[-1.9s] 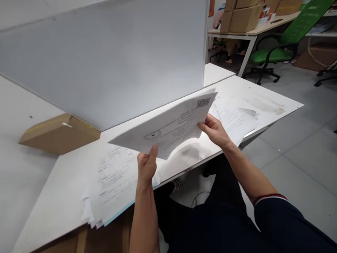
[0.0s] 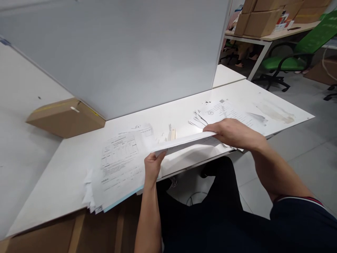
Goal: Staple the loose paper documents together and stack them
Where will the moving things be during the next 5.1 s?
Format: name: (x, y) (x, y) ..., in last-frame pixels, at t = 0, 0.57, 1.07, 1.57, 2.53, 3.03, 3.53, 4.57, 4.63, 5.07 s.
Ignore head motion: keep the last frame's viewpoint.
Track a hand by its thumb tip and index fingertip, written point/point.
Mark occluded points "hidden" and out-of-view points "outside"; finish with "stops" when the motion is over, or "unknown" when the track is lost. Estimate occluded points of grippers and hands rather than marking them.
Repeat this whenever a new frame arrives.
printed document set with small seal and QR code: (184, 143) (201, 176) (204, 174) (206, 167) (134, 159) (126, 166) stops
printed document set with diagonal watermark: (227, 113) (227, 113) (227, 113) (227, 113) (227, 113) (227, 113) (228, 120) (207, 143) (207, 144) (209, 149)
left hand: (164, 152)/(163, 150) (173, 158)/(169, 153) (170, 149)/(170, 141) (174, 142)/(178, 137) unknown
right hand: (213, 133)/(212, 140) (212, 169)/(208, 173) (213, 168)/(208, 172) (215, 162)/(211, 166) (154, 149)/(155, 151) (150, 150)/(154, 144) (222, 130)/(224, 132) (194, 156)/(197, 164) (194, 156)/(197, 164) (197, 155)/(198, 158)

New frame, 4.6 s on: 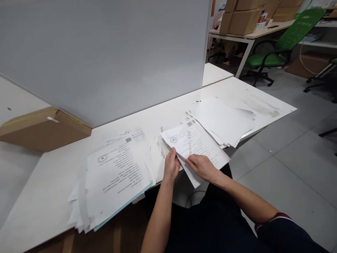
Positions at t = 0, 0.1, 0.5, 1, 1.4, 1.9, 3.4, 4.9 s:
printed document set with diagonal watermark: (196, 148) (196, 149) (198, 154) (181, 138) (176, 129) (165, 129) (197, 173) (204, 161)
left hand: (175, 146)/(180, 145) (175, 147)/(179, 147) (180, 150)/(181, 150) (161, 152)/(164, 153) (153, 147)/(153, 143) (147, 146)/(141, 140) (160, 152)/(162, 153) (165, 152)/(163, 143)
right hand: (187, 159)/(191, 166) (188, 158)/(191, 166) (190, 157)/(192, 160) (201, 128)/(198, 125) (195, 130)/(191, 124) (194, 133)/(190, 134) (208, 159)/(204, 165) (217, 154)/(212, 156)

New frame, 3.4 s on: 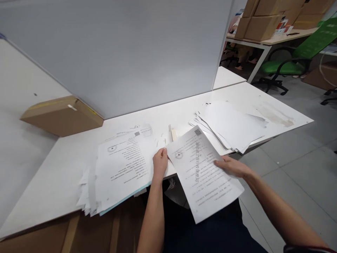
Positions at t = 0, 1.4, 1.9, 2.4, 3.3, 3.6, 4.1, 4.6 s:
printed document set with diagonal watermark: (204, 172) (212, 162) (169, 161) (126, 160) stops
document set with overlapping round seals: (233, 124) (233, 124) (233, 124) (233, 124) (231, 120) (218, 124) hidden hidden
document set with single seal and title cover: hidden hidden hidden hidden hidden hidden (202, 115) (221, 129)
left hand: (167, 148)/(168, 150) (171, 149)/(171, 140) (174, 147)/(171, 141) (169, 148)/(159, 140) (162, 148)/(152, 142) (163, 149)/(155, 142) (173, 139)/(171, 132) unknown
right hand: (215, 161)/(210, 166) (225, 157)/(218, 158) unknown

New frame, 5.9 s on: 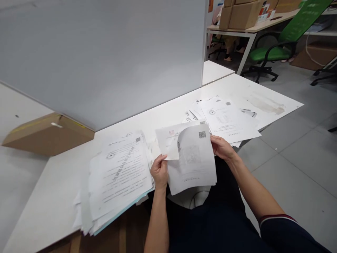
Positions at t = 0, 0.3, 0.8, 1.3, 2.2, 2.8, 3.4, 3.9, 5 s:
document set with overlapping round seals: (189, 157) (189, 157) (185, 160) (190, 161) (193, 154) (176, 138) (169, 132) (169, 146) (192, 165)
left hand: (165, 159)/(165, 156) (164, 160)/(164, 157) (162, 157)/(160, 162) (168, 156)/(164, 159) (169, 152)/(163, 152) (154, 154)/(150, 151) (162, 150)/(158, 145) (150, 156)/(130, 146) (146, 155)/(148, 154)
right hand: (208, 137)/(208, 142) (208, 138)/(209, 140) (205, 136)/(205, 139) (207, 136)/(206, 138) (200, 136)/(201, 137) (203, 123)/(200, 119) (193, 135)/(189, 129) (199, 126)/(194, 129) (200, 149)/(209, 154)

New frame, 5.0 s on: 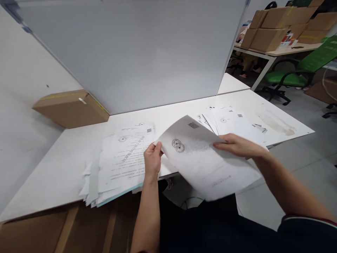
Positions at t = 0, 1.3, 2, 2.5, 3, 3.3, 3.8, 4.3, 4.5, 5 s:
document set with overlapping round seals: (205, 158) (206, 176) (206, 145) (126, 157) stops
document set with single seal and title cover: (233, 124) (233, 124) (233, 124) (233, 124) (233, 124) (239, 126) (225, 131) (212, 139) (209, 139) (206, 148)
left hand: (161, 143)/(161, 144) (177, 148)/(176, 139) (175, 150)/(174, 144) (174, 151)/(172, 142) (174, 149)/(171, 142) (174, 149)/(170, 140) (178, 149)/(174, 143) (185, 145)/(187, 144) (181, 144)/(185, 142) (179, 148)/(180, 148)
right hand: (214, 147)/(220, 154) (212, 164)/(209, 166) (219, 142)/(214, 140) (142, 144)/(140, 149) (160, 138)/(161, 132) (220, 143)/(228, 136) (232, 141)/(229, 143) (199, 165)/(200, 169) (199, 166)/(200, 170) (213, 147)/(213, 141)

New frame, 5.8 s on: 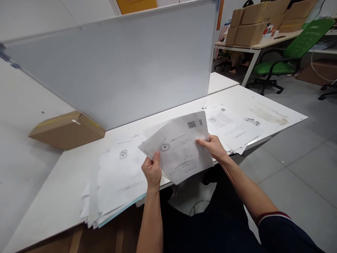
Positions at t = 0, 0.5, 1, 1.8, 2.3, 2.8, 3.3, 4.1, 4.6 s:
document set with single seal and title cover: (180, 146) (171, 138) (169, 138) (172, 151) (173, 154) (182, 158) (203, 183) (202, 179) (200, 176)
left hand: (158, 153)/(157, 148) (154, 148)/(150, 146) (148, 145)/(146, 145) (161, 159)/(156, 153) (164, 159)/(164, 157) (159, 159)/(157, 155) (173, 164)/(169, 158) (173, 161)/(171, 156) (171, 155)/(170, 146)
right hand: (197, 140)/(197, 141) (194, 137)/(188, 133) (193, 137)/(187, 133) (204, 131)/(206, 137) (203, 138)/(206, 143) (208, 156)/(207, 163) (215, 178)/(211, 183) (214, 177)/(209, 180) (211, 175)/(206, 176)

